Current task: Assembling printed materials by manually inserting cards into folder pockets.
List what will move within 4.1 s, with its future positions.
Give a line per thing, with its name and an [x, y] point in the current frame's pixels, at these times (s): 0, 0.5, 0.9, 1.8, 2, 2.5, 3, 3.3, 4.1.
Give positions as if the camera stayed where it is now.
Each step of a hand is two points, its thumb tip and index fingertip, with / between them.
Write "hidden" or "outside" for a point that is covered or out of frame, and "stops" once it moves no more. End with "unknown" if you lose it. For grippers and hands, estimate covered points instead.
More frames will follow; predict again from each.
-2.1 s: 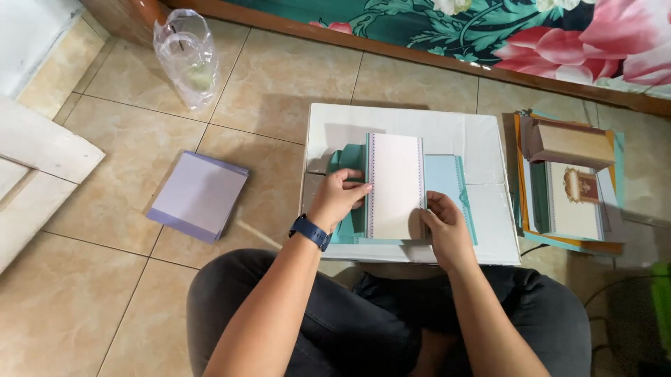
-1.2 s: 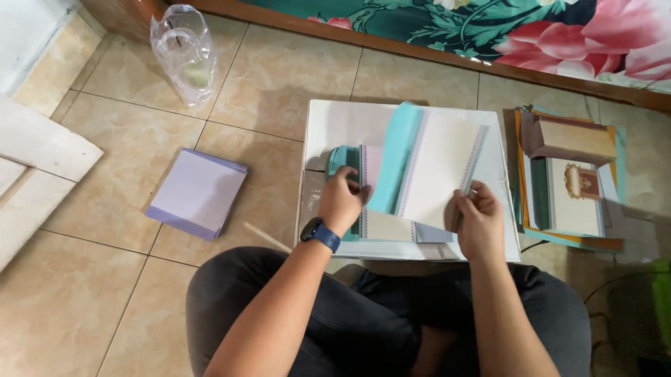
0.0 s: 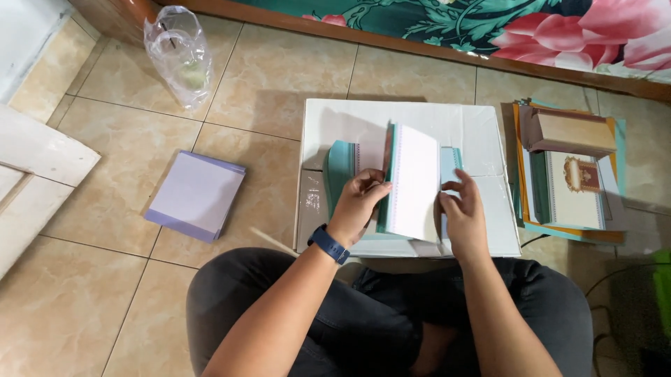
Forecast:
cream invitation card with maroon crest: [412, 183] [430, 190] [436, 193] [402, 208] [421, 219] [470, 159] [423, 178] [479, 137] [480, 142]
cream invitation card with maroon crest: [359, 162] [359, 162] [359, 162] [359, 162] [359, 162] [359, 162] [359, 162] [359, 162] [363, 192]
left hand: [393, 184]/[386, 186] [406, 200]/[405, 198] [396, 195]/[385, 174] [385, 199]/[390, 184] [406, 217]/[413, 216] [351, 176]/[312, 155] [327, 179]/[290, 165] [323, 183]/[288, 160] [341, 186]/[340, 188]
right hand: [444, 196]/[457, 169] [473, 198]/[477, 167] [446, 198]/[463, 172] [456, 202]/[453, 170] [422, 226]/[417, 218] [488, 190]/[484, 188] [451, 197]/[450, 187] [496, 158]/[500, 160] [372, 216]/[397, 188]

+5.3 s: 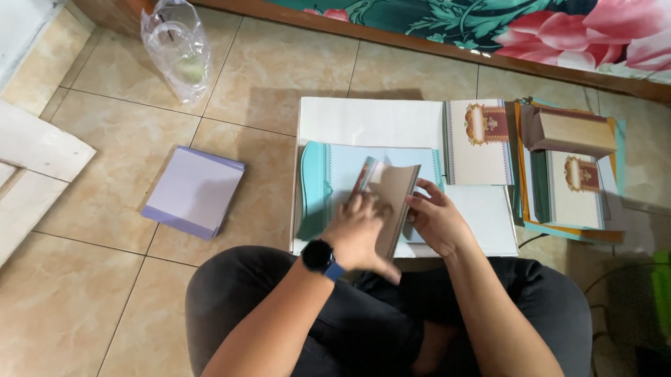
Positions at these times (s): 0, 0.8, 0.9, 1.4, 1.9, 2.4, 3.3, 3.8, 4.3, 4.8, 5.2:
cream invitation card with maroon crest: [390, 201] [420, 146] [426, 141] [481, 142] stops
stack of unfolded blue and teal cards: [351, 178] [351, 178] [351, 178] [351, 178] [357, 197] [370, 194] [371, 197] [357, 197] [354, 206] [365, 115] [380, 167]
left hand: [402, 285]/[386, 208] [383, 191]/[378, 172] [391, 193]/[386, 174] [314, 180]/[296, 178] [313, 184]/[293, 179] [319, 183]/[291, 163] [319, 181]/[301, 168] [300, 174]/[275, 158] [334, 170]/[336, 150] [302, 175]/[281, 177] [312, 151]/[299, 139]
right hand: [407, 201]/[411, 181] [459, 184]/[449, 174] [438, 185]/[440, 170] [516, 162]/[531, 146] [420, 201]/[441, 187] [418, 206]/[443, 189] [416, 204]/[440, 185] [411, 208]/[424, 191] [357, 174]/[366, 99] [524, 114]/[532, 103] [455, 197]/[453, 185]

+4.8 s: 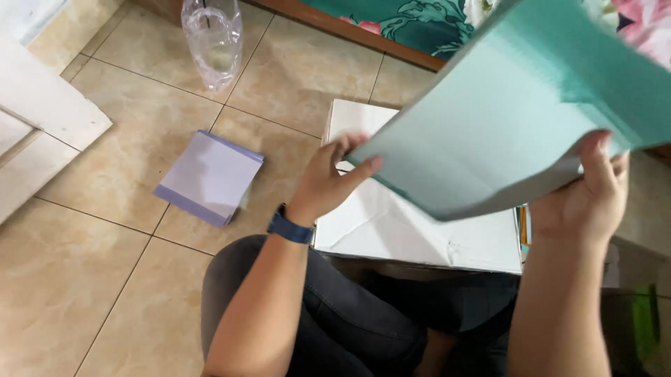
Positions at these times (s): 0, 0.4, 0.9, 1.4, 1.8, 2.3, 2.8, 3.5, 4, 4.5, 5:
stack of unfolded blue and teal cards: [508, 115] [443, 172] [442, 181] [415, 202] [410, 202] [402, 203] stops
cream invitation card with maroon crest: hidden hidden hidden hidden hidden [395, 198] [394, 199] [391, 203] [402, 201] [421, 196] [414, 197]
left hand: [377, 166]/[353, 165] [368, 148]/[351, 134] [381, 169]/[370, 132] [365, 184]/[346, 171] [358, 186]/[335, 171] [407, 221]/[413, 203] [424, 264]/[423, 223] [425, 256]/[421, 239] [452, 240]/[445, 230] [392, 199]/[382, 188] [407, 185]/[399, 167]
right hand: [597, 143]/[604, 135] [489, 212]/[487, 201] [453, 222]/[462, 210] [457, 221]/[472, 209] [453, 223]/[469, 201] [434, 226]/[434, 210] [436, 216]/[439, 207] [460, 229]/[455, 225] [457, 224]/[467, 202] [422, 241]/[423, 225] [414, 225]/[422, 205]

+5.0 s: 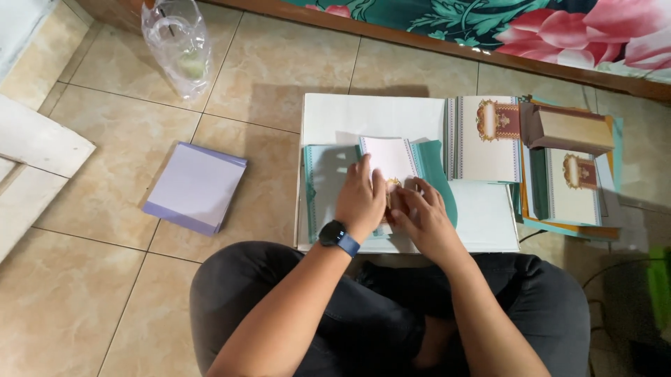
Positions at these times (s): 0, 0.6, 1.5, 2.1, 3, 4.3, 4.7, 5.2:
cream invitation card with maroon crest: [490, 138] [490, 138] [490, 138] [497, 139] [431, 116] [384, 151] [407, 147] [388, 166]
cream invitation card with maroon crest: [388, 183] [379, 180] [378, 180] [384, 184] [387, 179] [342, 187] [342, 187] [385, 220]
left hand: [377, 173]/[368, 154] [381, 187]/[360, 158] [383, 187]/[361, 158] [363, 173]/[351, 141] [369, 192]/[345, 159] [389, 166]/[352, 131] [380, 153]/[364, 128] [367, 178]/[361, 174]
right hand: [392, 213]/[400, 190] [387, 205]/[391, 172] [511, 158]/[542, 162] [574, 133]/[552, 116] [428, 124]/[459, 117] [443, 196]/[431, 188] [433, 169]/[450, 158] [389, 175]/[412, 174]

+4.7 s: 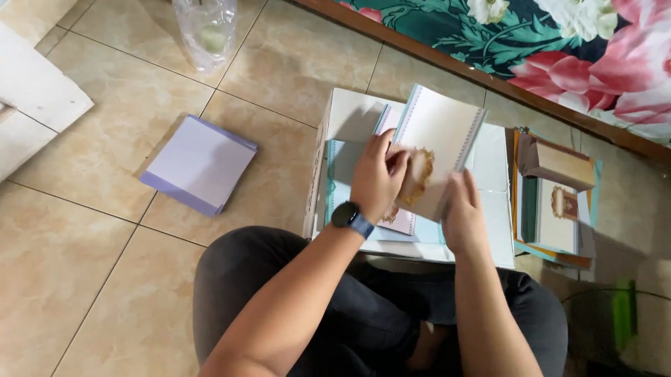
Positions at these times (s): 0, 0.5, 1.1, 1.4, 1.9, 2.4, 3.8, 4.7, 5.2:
cream invitation card with maroon crest: [435, 152] [402, 170] [457, 173] [449, 185] [505, 165] [491, 160] [495, 155] stops
cream invitation card with maroon crest: [396, 204] [399, 220] hidden hidden hidden hidden hidden hidden hidden
cream invitation card with maroon crest: hidden hidden hidden hidden hidden hidden [388, 189] [361, 186] [359, 183]
left hand: [407, 155]/[396, 129] [380, 179]/[373, 174] [429, 176]/[426, 146] [428, 185]/[423, 166] [413, 181]/[418, 160] [419, 202]/[425, 186] [412, 210]/[423, 197] [372, 177]/[356, 148] [368, 174]/[354, 148]
right hand: [454, 176]/[465, 170] [400, 178]/[419, 181] [443, 196]/[468, 174] [447, 201]/[454, 187] [522, 179]/[533, 164] [510, 169]/[521, 154] [431, 208]/[450, 190] [389, 217]/[385, 201] [384, 216]/[393, 197]

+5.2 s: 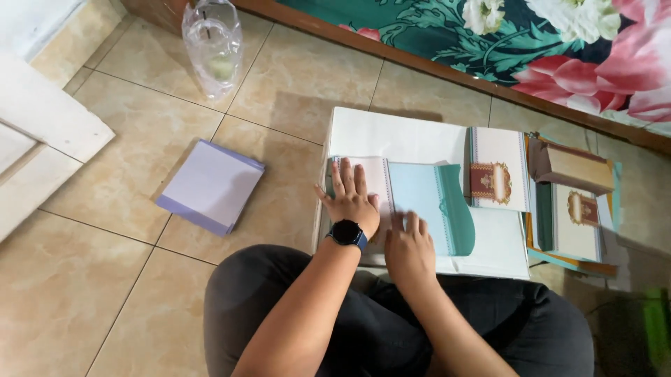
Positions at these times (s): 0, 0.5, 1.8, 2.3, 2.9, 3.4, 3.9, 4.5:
cream invitation card with maroon crest: [363, 201] [422, 172] [491, 171] stops
cream invitation card with maroon crest: hidden hidden [388, 203] [388, 204] [388, 204] [389, 206] [412, 201] [391, 201]
left hand: [372, 192]/[358, 167] [394, 182]/[374, 148] [421, 230]/[430, 208] [413, 230]/[428, 201] [421, 231]/[439, 216] [436, 226]/[445, 214] [446, 191]/[436, 183] [387, 197]/[389, 162]
right hand: [389, 234]/[398, 215] [455, 203]/[452, 196] [438, 236]/[427, 228] [433, 236]/[446, 228] [440, 230]/[440, 222] [451, 229]/[454, 221] [462, 232]/[461, 212] [401, 238]/[403, 208]

